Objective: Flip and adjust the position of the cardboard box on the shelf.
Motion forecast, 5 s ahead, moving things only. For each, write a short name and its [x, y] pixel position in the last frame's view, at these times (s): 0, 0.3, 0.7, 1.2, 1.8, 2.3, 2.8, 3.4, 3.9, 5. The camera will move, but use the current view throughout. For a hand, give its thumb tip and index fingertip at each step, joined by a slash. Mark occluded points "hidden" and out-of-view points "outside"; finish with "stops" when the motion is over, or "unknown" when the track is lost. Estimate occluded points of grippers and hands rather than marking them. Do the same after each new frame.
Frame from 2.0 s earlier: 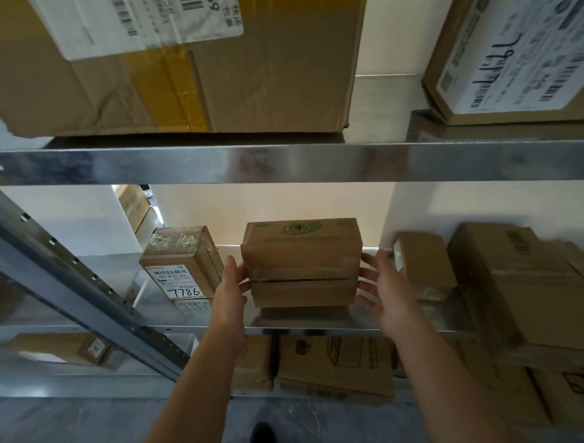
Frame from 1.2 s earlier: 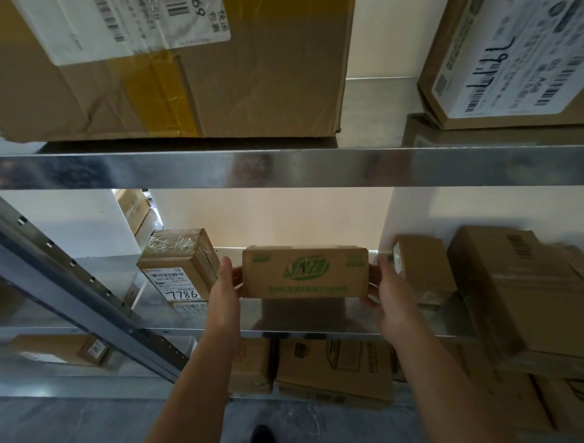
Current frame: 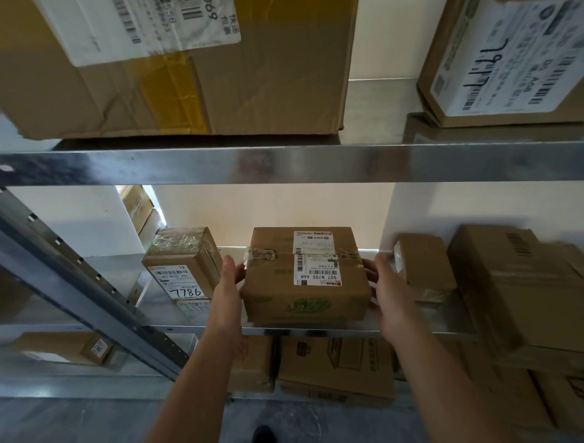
cardboard box with green logo: [305, 275] [303, 271] [304, 271] [310, 269] [312, 262] [296, 264] [291, 267] stops
left hand: [228, 252]/[254, 262] [225, 257]/[248, 262] [227, 255]/[249, 263] [235, 254]/[259, 259] [235, 254]/[259, 257] [224, 265]/[248, 267] [223, 271]/[238, 269] [247, 332]/[262, 343] [341, 336]/[352, 342] [409, 270]/[421, 275]
right hand: [379, 257]/[355, 263] [378, 254]/[351, 262] [381, 253]/[352, 265] [382, 254]/[357, 269] [384, 252]/[361, 262] [367, 262]/[344, 274] [363, 269]/[338, 281] [377, 301]/[360, 308] [439, 318]/[420, 320] [454, 266]/[446, 275]

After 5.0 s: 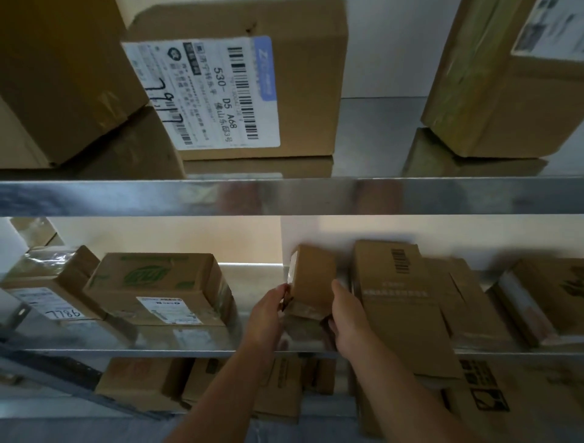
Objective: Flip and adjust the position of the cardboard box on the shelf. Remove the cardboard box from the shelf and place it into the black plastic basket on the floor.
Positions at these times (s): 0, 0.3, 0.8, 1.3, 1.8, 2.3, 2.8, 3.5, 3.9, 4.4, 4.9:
small cardboard box with white and yellow label: [310, 281] [300, 286] [294, 284] [297, 296] [291, 296] [287, 295] [284, 298] [287, 301] [288, 298] [295, 296] [292, 301]
left hand: [281, 290]/[295, 294] [280, 292]/[280, 297] [273, 286]/[271, 293] [270, 291]/[278, 297] [257, 283]/[278, 292] [254, 286]/[263, 286] [250, 289]/[263, 288] [241, 292]/[264, 289] [244, 294]/[266, 288] [268, 301]/[269, 289] [260, 309]/[271, 300]
right hand: [333, 283]/[325, 293] [325, 278]/[311, 285] [320, 275]/[312, 279] [322, 273]/[307, 284] [330, 274]/[311, 285] [332, 274]/[306, 290] [331, 278]/[303, 295] [335, 277]/[306, 291] [333, 278]/[307, 292] [329, 277]/[303, 291] [340, 279]/[329, 286]

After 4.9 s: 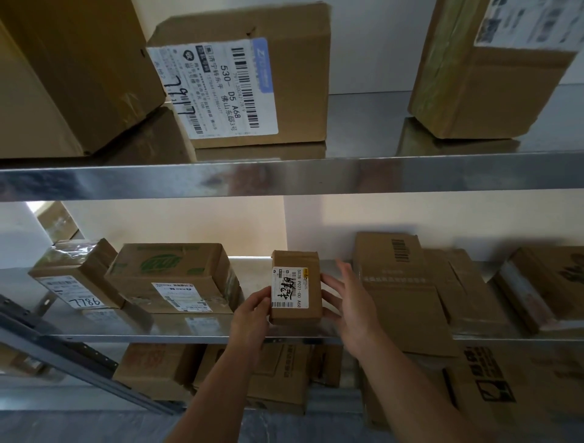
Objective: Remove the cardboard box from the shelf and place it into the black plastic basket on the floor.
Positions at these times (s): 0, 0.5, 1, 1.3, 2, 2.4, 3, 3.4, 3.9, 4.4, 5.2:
small cardboard box with white and yellow label: [296, 287] [294, 300] [238, 394] outside hidden hidden hidden hidden outside outside outside
left hand: [266, 295]/[276, 287] [249, 306]/[274, 305] [189, 426]/[225, 399] outside unknown
right hand: [340, 264]/[330, 270] [337, 286]/[317, 294] [284, 354]/[255, 373] outside unknown

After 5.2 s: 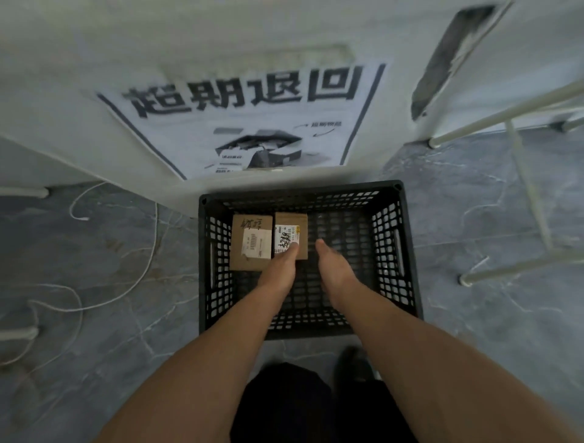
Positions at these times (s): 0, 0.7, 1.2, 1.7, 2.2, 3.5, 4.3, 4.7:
left hand: [298, 238]/[294, 246] [417, 307]/[334, 280] unknown
right hand: [318, 241]/[313, 248] [536, 405]/[478, 358] unknown

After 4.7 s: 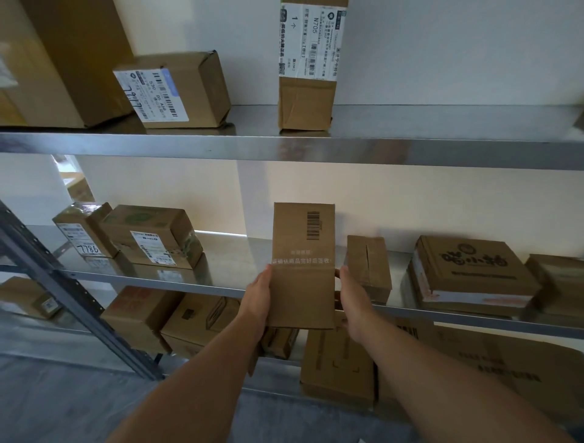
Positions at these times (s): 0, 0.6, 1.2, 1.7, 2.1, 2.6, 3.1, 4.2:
long cardboard box with scribbled label: [303, 265] [302, 248] [302, 242] [301, 257] [302, 269] [300, 270] [291, 274] outside
left hand: [268, 261]/[278, 272] [256, 254]/[271, 260] [255, 252]/[267, 255] [259, 254]/[277, 261] [258, 254]/[279, 261] [256, 254]/[278, 263] [247, 261]/[270, 270] outside
right hand: [345, 267]/[333, 279] [344, 252]/[328, 260] [347, 250]/[331, 256] [341, 250]/[325, 255] [346, 248]/[325, 255] [344, 252]/[323, 259] [336, 254]/[314, 265] [119, 430]/outside

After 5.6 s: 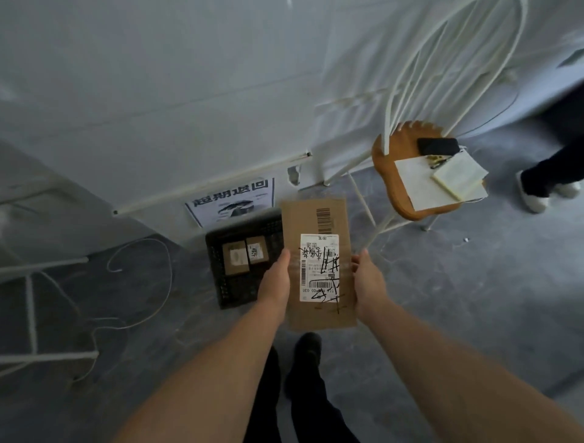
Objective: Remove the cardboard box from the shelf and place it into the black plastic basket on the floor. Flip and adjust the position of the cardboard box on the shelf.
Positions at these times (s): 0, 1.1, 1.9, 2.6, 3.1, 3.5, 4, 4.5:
long cardboard box with scribbled label: [318, 264] [283, 243] [282, 253] [291, 250] [290, 251] [281, 254] [284, 249] [284, 249]
left hand: [288, 247]/[304, 263] [269, 236]/[277, 243] [274, 244]/[271, 250] [283, 243]/[287, 247] [281, 245]/[283, 251] [272, 244]/[273, 253] [271, 244]/[268, 251] [286, 233]/[289, 248]
right hand: [364, 248]/[340, 258] [303, 233]/[296, 242] [290, 237]/[294, 245] [299, 234]/[301, 242] [300, 237]/[299, 244] [287, 238]/[291, 245] [295, 242]/[297, 247] [303, 231]/[304, 238]

